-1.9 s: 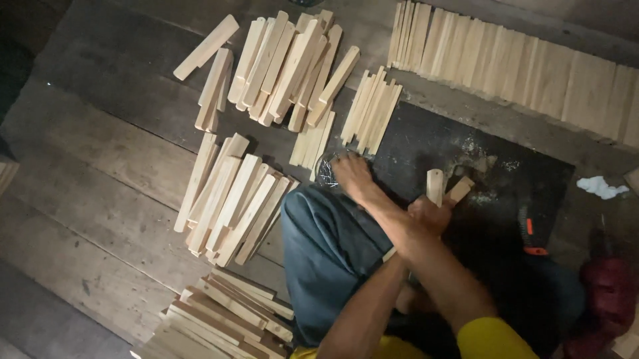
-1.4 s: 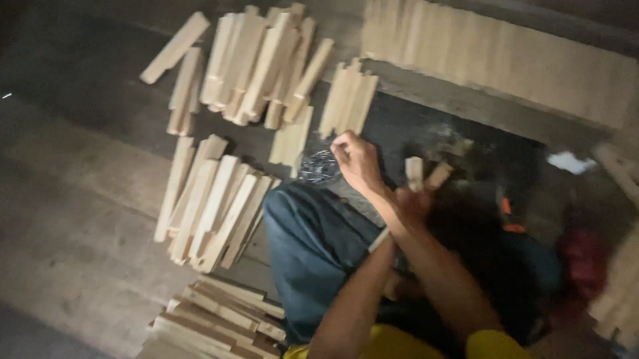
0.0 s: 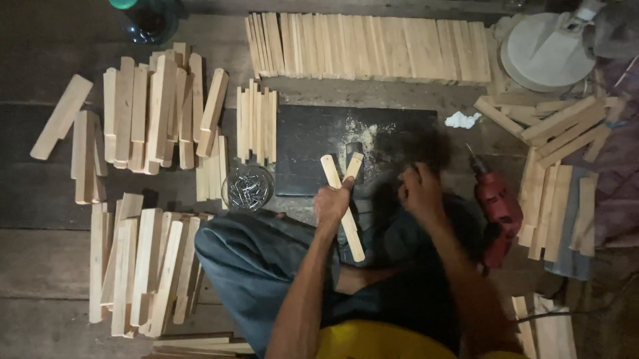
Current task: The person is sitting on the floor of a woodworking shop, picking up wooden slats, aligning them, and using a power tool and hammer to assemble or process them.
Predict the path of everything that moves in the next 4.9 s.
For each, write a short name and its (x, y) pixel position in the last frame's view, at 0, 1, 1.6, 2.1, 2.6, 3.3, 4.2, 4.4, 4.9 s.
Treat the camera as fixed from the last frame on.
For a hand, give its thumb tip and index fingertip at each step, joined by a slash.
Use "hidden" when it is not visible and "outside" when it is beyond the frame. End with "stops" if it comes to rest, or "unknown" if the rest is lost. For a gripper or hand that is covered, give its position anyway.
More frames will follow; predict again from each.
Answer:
hinged wooden slat assembly: (342, 204) (344, 200) (337, 202) (337, 201) (339, 201) (336, 199) (325, 166) (316, 168) (138, 308)
hammer with orange and black handle: (411, 175) (396, 196) (408, 198) (388, 170) (422, 185) (383, 174) (341, 155) (334, 161) (406, 168)
left hand: (351, 181)/(340, 196) (336, 208)/(338, 218) (336, 214)/(321, 209) (321, 217)/(321, 217) (322, 212)/(320, 213) (321, 220)/(320, 213) (318, 172)/(309, 184) (327, 183)/(307, 188) (184, 338)/(155, 324)
right hand: (406, 171)/(407, 165) (391, 189)/(387, 201) (403, 209)/(394, 208) (386, 192)/(390, 180) (435, 185)/(413, 179) (379, 199)/(383, 185) (337, 160)/(342, 161) (335, 169)/(337, 174) (401, 170)/(411, 166)

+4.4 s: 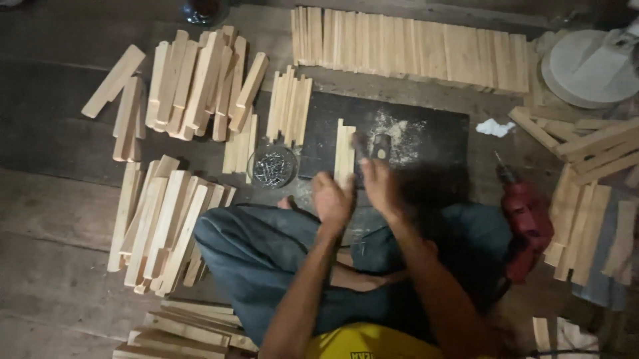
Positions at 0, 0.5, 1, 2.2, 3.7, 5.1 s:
hinged wooden slat assembly: (344, 160) (158, 251) outside hidden hidden hidden
hammer with orange and black handle: (363, 156) (436, 176) (422, 179) (437, 186) stops
short wooden slat: (621, 237) (621, 237) (621, 237) (621, 237) outside (360, 158)
left hand: (353, 176)/(332, 178) (193, 288)/(170, 268) (124, 345)/(110, 356) (351, 202)/(332, 200) (357, 190)/(355, 194) (364, 183)/(333, 167)
right hand: (363, 163)/(364, 170) (430, 178)/(442, 175) (417, 180)/(428, 176) (427, 185)/(440, 181) (621, 261)/(618, 266) (364, 194)/(362, 189)

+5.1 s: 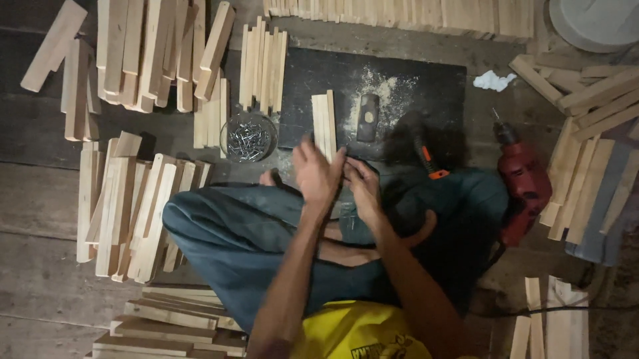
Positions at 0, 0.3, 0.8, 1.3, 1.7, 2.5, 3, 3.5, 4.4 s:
hinged wooden slat assembly: (323, 140) (334, 149) (341, 151) (344, 147) (349, 147) (353, 145) (353, 146) (353, 147) (336, 156)
short wooden slat: (332, 128) (322, 131) (326, 138) (314, 133) (308, 136) (302, 135) (301, 134) (305, 139) (315, 143)
left hand: (345, 153)/(310, 139) (326, 146)/(322, 134) (328, 154)/(330, 121) (306, 138)/(321, 116) (297, 145)/(321, 116) (311, 140)/(314, 116) (292, 132)/(312, 111) (302, 133)/(306, 117) (326, 138)/(316, 125)
right hand: (346, 165)/(344, 158) (355, 164)/(352, 153) (342, 180)/(354, 151) (347, 179)/(356, 148) (355, 180)/(360, 148) (354, 180)/(360, 146) (356, 179)/(359, 148) (358, 181)/(359, 150) (342, 185)/(347, 153)

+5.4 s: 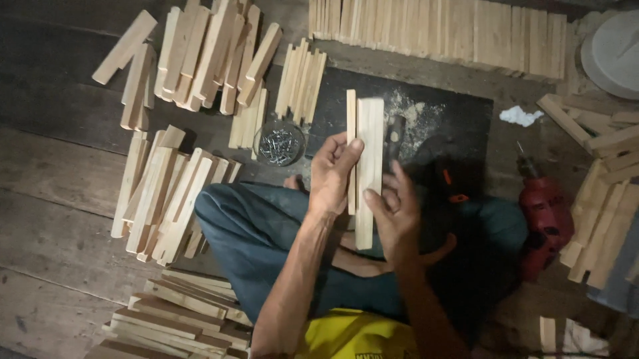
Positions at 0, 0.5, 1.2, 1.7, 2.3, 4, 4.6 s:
hinged wooden slat assembly: (369, 170) (373, 171) (369, 179) (370, 178) (371, 179) (351, 221) (351, 229)
short wooden slat: (351, 152) (358, 153) (354, 164) (355, 161) (355, 165) (586, 128) (586, 128)
long wooden slat: (613, 235) (613, 235) (613, 235) (613, 235) (613, 235) (613, 235) (629, 237)
left hand: (360, 143)/(357, 138) (370, 146)/(364, 142) (367, 158)/(358, 156) (370, 156)/(361, 153) (372, 158)/(363, 156) (342, 206)/(351, 202) (357, 214)/(360, 210)
right hand: (366, 195)/(398, 163) (362, 189)/(377, 169) (359, 199)/(370, 180) (363, 197)/(372, 180) (358, 201)/(371, 181) outside (593, 276)/(611, 275)

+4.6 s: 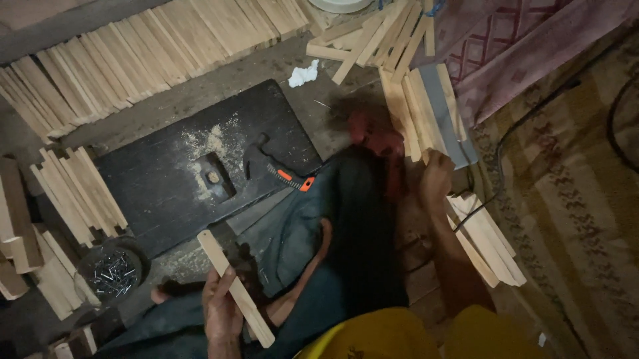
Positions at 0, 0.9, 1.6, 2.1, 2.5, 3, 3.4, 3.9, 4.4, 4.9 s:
hinged wooden slat assembly: (236, 288) (195, 269) (132, 303) (138, 302) (131, 291) (123, 296) (118, 298) (110, 303) (195, 307) (214, 319)
long wooden slat: (424, 112) (274, 157) (183, 249) (175, 261) (179, 252) (189, 256) (185, 259) (171, 265) (328, 138) (412, 37)
left hand: (229, 272)/(231, 263) (193, 253)/(180, 239) (111, 285)/(117, 246) (109, 287)/(117, 251) (121, 265)/(120, 250) (140, 274)/(125, 263) (139, 278)/(122, 266) (127, 283)/(110, 266) (190, 281)/(188, 272) (204, 292)/(202, 287)
right hand: (423, 160)/(430, 150) (318, 245)/(312, 231) (252, 295)/(239, 290) (242, 317)/(229, 302) (246, 305)/(236, 294) (258, 292)/(248, 295) (260, 289)/(250, 291) (254, 300)/(246, 302) (349, 200)/(341, 195) (444, 79)/(455, 72)

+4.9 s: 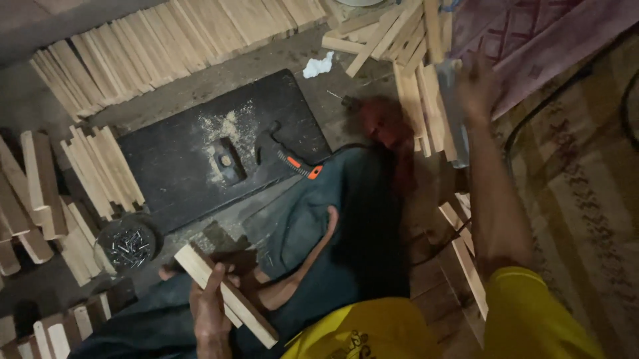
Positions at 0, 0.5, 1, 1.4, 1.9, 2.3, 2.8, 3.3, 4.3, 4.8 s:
hinged wooden slat assembly: (226, 295) (223, 296) (224, 295) (220, 256) (169, 251) (147, 249) (153, 257) (172, 265) outside (61, 347)
long wooden slat: (436, 112) (436, 112) (429, 112) (328, 131) (210, 214) (178, 216) (184, 225) (175, 238) (158, 211) (141, 282)
left hand: (217, 268)/(216, 264) (216, 269)/(215, 266) (215, 270)/(216, 268) (199, 225)/(206, 222) (157, 224)/(149, 207) (125, 230)/(122, 213) (129, 220)/(126, 227) (138, 224)/(145, 231) outside/(13, 336) (8, 335)/outside
right hand: (462, 70)/(474, 62) (439, 144)/(444, 136) (431, 159)/(442, 154) (354, 208)/(355, 198) (282, 267)/(269, 257) (261, 275)/(247, 262) (230, 274)/(216, 234) (183, 256)/(171, 235) (194, 158)/(191, 145) (235, 298)/(219, 281)

